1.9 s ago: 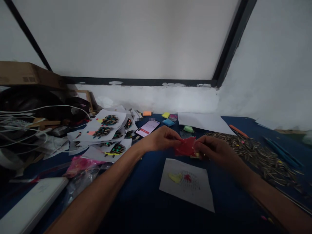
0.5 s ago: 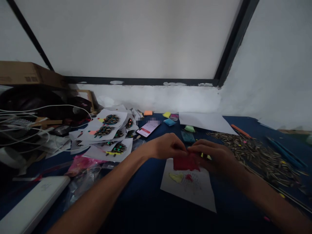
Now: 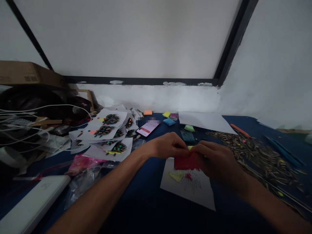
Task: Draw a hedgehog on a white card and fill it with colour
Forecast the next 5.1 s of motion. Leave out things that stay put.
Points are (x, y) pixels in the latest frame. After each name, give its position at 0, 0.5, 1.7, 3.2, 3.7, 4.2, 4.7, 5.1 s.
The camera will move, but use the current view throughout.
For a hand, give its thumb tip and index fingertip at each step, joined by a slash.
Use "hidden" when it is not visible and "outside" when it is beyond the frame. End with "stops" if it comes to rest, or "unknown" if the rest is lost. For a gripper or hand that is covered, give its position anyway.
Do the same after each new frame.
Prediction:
small plastic bag of red clay: (188, 161) (180, 154) (182, 154) (182, 155) (179, 155) (179, 154) (178, 156) (180, 153)
left hand: (190, 156)/(185, 161) (184, 148)/(179, 154) (185, 149)/(182, 154) (182, 153)/(181, 155) (180, 156)/(175, 158) (178, 155)/(176, 158) (181, 153)/(184, 156) (184, 151)/(183, 153)
right hand: (197, 152)/(190, 154) (202, 146)/(196, 146) (191, 154)/(191, 153) (187, 159)/(187, 158) (184, 160)/(182, 158) (185, 158)/(183, 154) (184, 160)/(192, 166) (186, 156)/(194, 160)

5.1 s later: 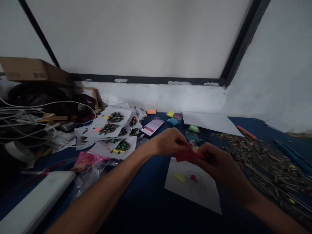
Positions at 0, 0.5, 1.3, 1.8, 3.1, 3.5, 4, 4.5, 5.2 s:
small plastic bag of red clay: (186, 154) (181, 151) (186, 153) (191, 153) (176, 137) stops
lump of red clay: hidden hidden (208, 150) (209, 147) (196, 153) (197, 150) (194, 161) (193, 166) (191, 165)
left hand: (190, 152)/(189, 154) (185, 149)/(184, 150) (192, 147)/(193, 150) (190, 151)/(191, 150) (203, 152)/(200, 148) (202, 155)/(203, 143) (201, 169)/(195, 155) (199, 162)/(196, 161) (198, 160)/(192, 160)
right hand: (192, 157)/(200, 161) (213, 135)/(214, 142) (194, 156)/(205, 156) (195, 150)/(206, 152) (197, 157)/(201, 157) (200, 154)/(203, 157) (195, 161)/(197, 163) (199, 163)/(198, 168) (199, 164)/(192, 161)

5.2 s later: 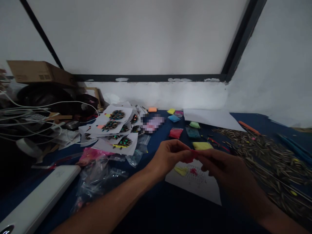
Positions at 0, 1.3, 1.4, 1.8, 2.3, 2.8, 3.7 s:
lump of red clay: (191, 157) (196, 163) (197, 161) (193, 160) (199, 161) (195, 173) (192, 173)
left hand: (197, 152)/(191, 153) (199, 173)/(195, 166) (200, 170)/(195, 164) (196, 155)/(191, 158) (193, 158)/(194, 155) (182, 175)/(187, 166) (181, 175)/(190, 159)
right hand: (198, 157)/(192, 155) (198, 157)/(200, 167) (200, 154)/(198, 163) (196, 162)/(195, 159) (199, 159)/(198, 162) (193, 167)/(194, 172) (210, 170)/(199, 171)

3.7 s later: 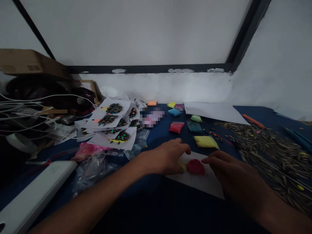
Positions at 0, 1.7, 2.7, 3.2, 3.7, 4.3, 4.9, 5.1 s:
left hand: (182, 170)/(192, 154) (188, 185)/(201, 158) (188, 185)/(203, 155) (188, 185)/(202, 154) (188, 185)/(201, 154) (187, 186)/(202, 156) stops
right hand: (214, 165)/(201, 165) (211, 175)/(197, 169) (198, 166)/(191, 166) unknown

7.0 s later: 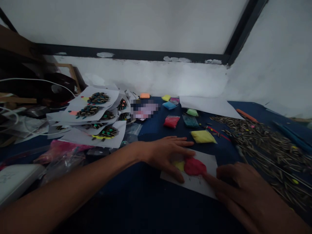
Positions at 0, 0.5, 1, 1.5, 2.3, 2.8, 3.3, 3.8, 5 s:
right hand: (220, 193)/(203, 177) (211, 190)/(198, 172) (217, 193)/(201, 178) (211, 196)/(195, 176) (202, 187)/(186, 168) (200, 186)/(185, 169) (199, 184)/(185, 170) (199, 177)/(187, 166) (215, 185)/(201, 165)

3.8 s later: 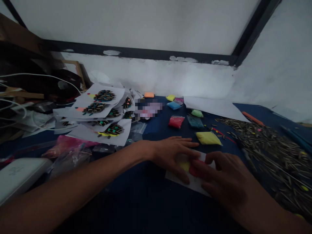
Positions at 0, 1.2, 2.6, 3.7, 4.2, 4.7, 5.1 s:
right hand: (205, 179)/(192, 167) (221, 188)/(207, 167) (215, 178)/(203, 162) (204, 170)/(192, 158) (222, 183)/(206, 170) (219, 191)/(202, 171) (216, 193)/(202, 170)

